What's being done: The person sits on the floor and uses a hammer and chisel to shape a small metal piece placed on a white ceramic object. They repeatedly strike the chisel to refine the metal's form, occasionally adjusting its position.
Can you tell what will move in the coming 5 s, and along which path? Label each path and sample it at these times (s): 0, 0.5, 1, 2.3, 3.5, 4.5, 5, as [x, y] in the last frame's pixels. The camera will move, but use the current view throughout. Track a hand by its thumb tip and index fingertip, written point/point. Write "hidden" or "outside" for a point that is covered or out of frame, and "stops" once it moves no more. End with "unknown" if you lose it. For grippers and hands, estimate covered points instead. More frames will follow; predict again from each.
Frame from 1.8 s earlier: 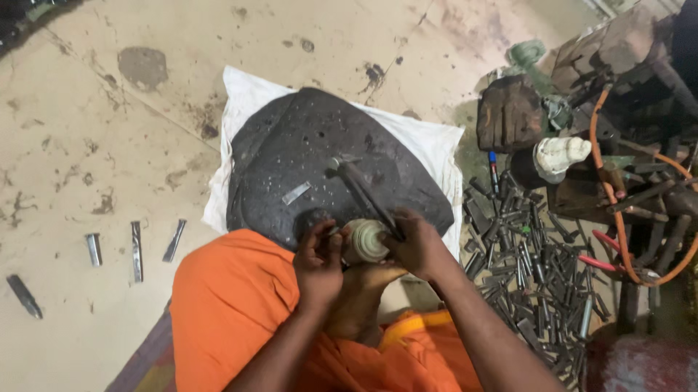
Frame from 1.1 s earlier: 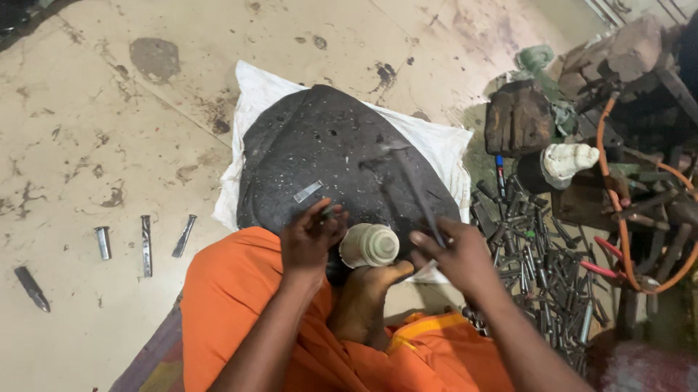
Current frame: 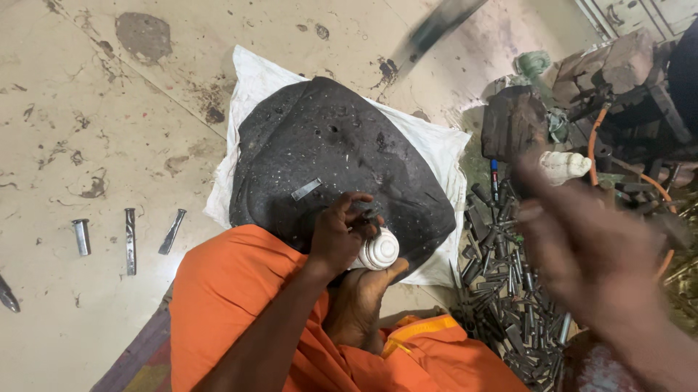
hammer: [480, 76] [455, 147] [446, 200] [454, 222] [448, 239] [491, 246] [448, 262]
wide dark steel chisel: [368, 218] [370, 216] [372, 213] [380, 210] [386, 209] [392, 216] [391, 217]
left hand: [372, 230]/[371, 201] [372, 226]/[371, 195] [374, 220]/[378, 188] [376, 219]/[382, 186] [376, 217]/[388, 189] [387, 217]/[399, 195] [381, 220]/[395, 199]
right hand: [518, 203]/[509, 150] [508, 228]/[489, 198] [486, 240]/[474, 208] [492, 254]/[478, 239] [483, 287]/[477, 261] [493, 301]/[500, 280] [464, 321]/[465, 296]

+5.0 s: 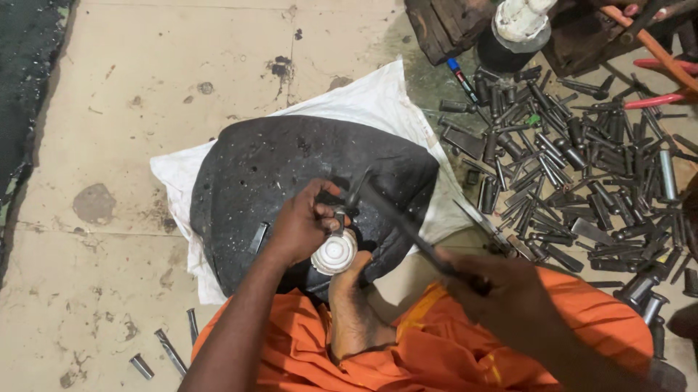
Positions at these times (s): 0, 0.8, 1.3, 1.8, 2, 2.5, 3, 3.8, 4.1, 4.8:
hammer: [407, 230] [407, 249] [421, 246] [446, 238] [441, 250] [438, 267] [443, 276] [352, 209] [283, 197] [281, 212]
wide dark steel chisel: [340, 216] [344, 219] [350, 220] [354, 223] [355, 225] [359, 227] [365, 223] [317, 228] [316, 229] [321, 221]
left hand: [332, 224]/[334, 197] [336, 223]/[340, 199] [341, 222]/[347, 200] [344, 223]/[353, 202] [347, 225]/[358, 205] [352, 236]/[363, 211] [362, 229]/[378, 203] [327, 238]/[309, 213] [329, 237]/[306, 208] [324, 232]/[307, 204]
right hand: [451, 282]/[443, 254] [444, 296]/[438, 285] [442, 302]/[438, 268] [452, 312]/[448, 286] [454, 313]/[454, 283] [451, 321]/[451, 291] [457, 336]/[462, 305] [399, 240]/[374, 191] [346, 214]/[296, 183] [336, 210]/[272, 196]

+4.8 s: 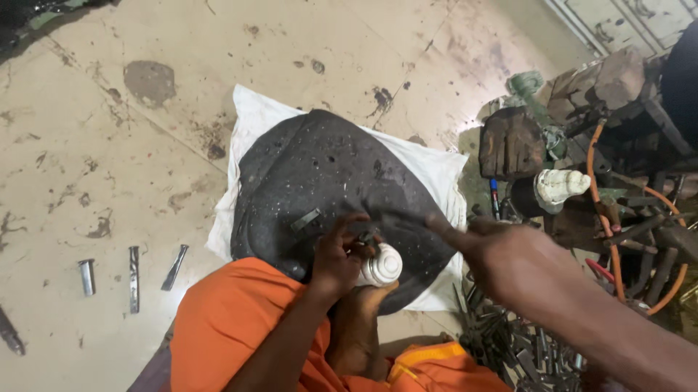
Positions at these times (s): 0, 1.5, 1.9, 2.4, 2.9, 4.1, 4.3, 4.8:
hammer: [409, 219] [443, 229] [475, 187] [454, 232] [445, 248] [460, 260] [447, 274] [446, 321]
wide dark steel chisel: [369, 240] [375, 229] [377, 228] [380, 229] [385, 233] [392, 240] [396, 239] [375, 208]
left hand: [363, 250]/[367, 218] [371, 240]/[381, 206] [372, 239]/[388, 208] [378, 238]/[388, 206] [378, 240]/[395, 210] [384, 245]/[411, 225] [387, 245]/[414, 228] [395, 232]/[410, 209]
right hand: [461, 246]/[418, 204] [468, 252]/[448, 223] [486, 231]/[479, 203] [475, 256]/[463, 232] [473, 278]/[464, 251] [472, 299]/[472, 267] [463, 310]/[458, 277] [449, 357]/[448, 336]

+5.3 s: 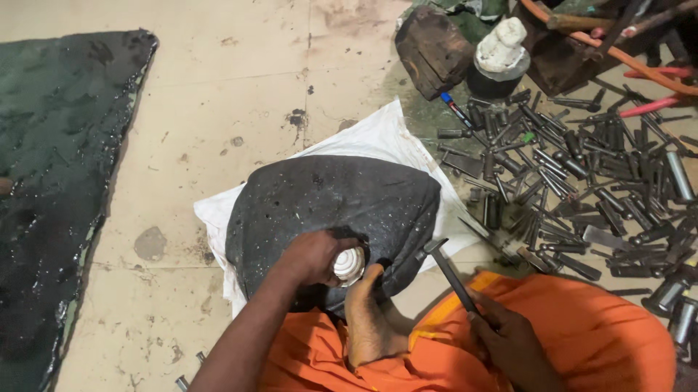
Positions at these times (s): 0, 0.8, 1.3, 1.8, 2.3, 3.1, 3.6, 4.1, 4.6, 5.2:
hammer: [456, 283] [453, 282] [457, 284] [439, 265] [414, 239] [385, 234] [377, 164] [366, 224] [381, 155] [405, 166]
wide dark steel chisel: hidden hidden hidden [291, 240] [337, 232] [342, 233] [334, 240] [330, 235] [333, 238] [337, 238]
left hand: [334, 286]/[359, 242] [352, 285]/[342, 238] [331, 266]/[315, 250] [305, 248]/[300, 235] [342, 236]/[341, 223] [344, 243]/[340, 218] [335, 244]/[325, 220] [335, 245]/[322, 224] [337, 241]/[328, 217] [339, 241]/[334, 219]
right hand: [468, 315]/[463, 292] [465, 314]/[463, 291] [467, 317]/[464, 294] [457, 306]/[453, 272] [437, 274]/[425, 239] [425, 246]/[409, 216] [403, 207]/[389, 174] [398, 232]/[389, 218] [405, 213]/[399, 189] [434, 231]/[426, 204]

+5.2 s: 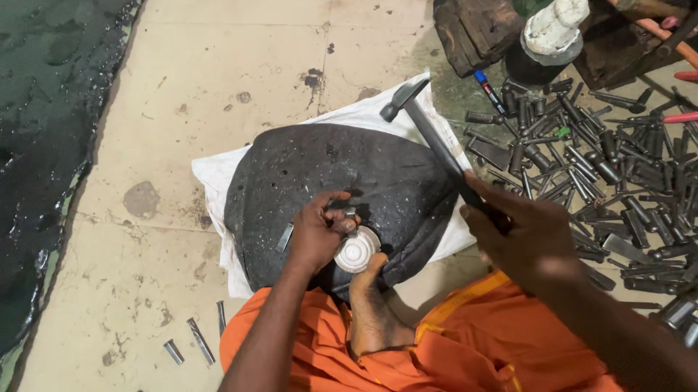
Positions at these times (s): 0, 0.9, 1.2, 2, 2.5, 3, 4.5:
hammer: [438, 150] [453, 201] [451, 217] [443, 242] [483, 244] [427, 246] [418, 265]
wide dark steel chisel: [349, 218] [356, 218] [358, 219] [366, 221] [325, 206] [337, 216] outside
left hand: [351, 222]/[347, 197] [353, 222]/[356, 196] [354, 223]/[359, 198] [360, 229]/[367, 200] [329, 216]/[328, 194] [342, 223]/[340, 211] [281, 250]/[275, 219]
right hand: [462, 225]/[456, 195] [454, 274]/[451, 239] [453, 287]/[451, 254] [450, 297]/[456, 259] [465, 295]/[481, 251] [440, 281]/[431, 237] [429, 284]/[418, 271]

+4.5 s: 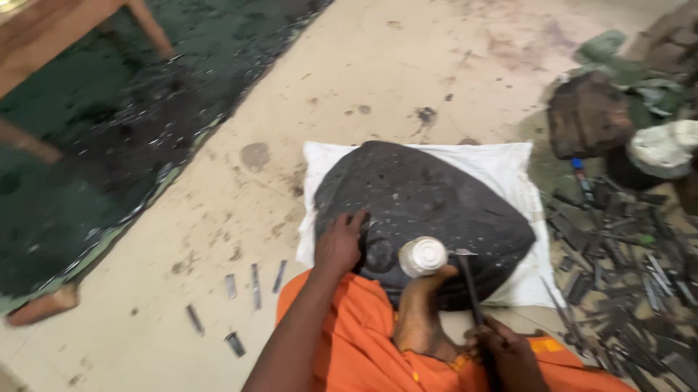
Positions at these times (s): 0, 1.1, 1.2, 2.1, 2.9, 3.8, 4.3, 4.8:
hammer: [473, 299] [465, 321] [465, 321] [465, 321] [465, 321] [398, 208] [307, 179] [365, 206]
white ridged ceramic workpiece: [423, 257] [390, 225] [387, 232] [397, 263] [395, 252] stops
small flat shiny chisel: hidden hidden hidden [349, 250] [357, 244] [382, 227] [382, 231] [381, 235]
left hand: [358, 236]/[364, 209] [377, 252]/[370, 214] [370, 250]/[364, 216] [349, 222]/[353, 222] [357, 233]/[354, 223] [384, 228]/[380, 217] [385, 235]/[371, 214] [385, 235]/[368, 216]
right hand: [476, 323]/[466, 309] [389, 246]/[392, 198] [391, 251]/[381, 210] [423, 281]/[384, 245] [431, 228]/[437, 196] [438, 232]/[440, 203] [376, 200]/[366, 170] [422, 237]/[406, 208]

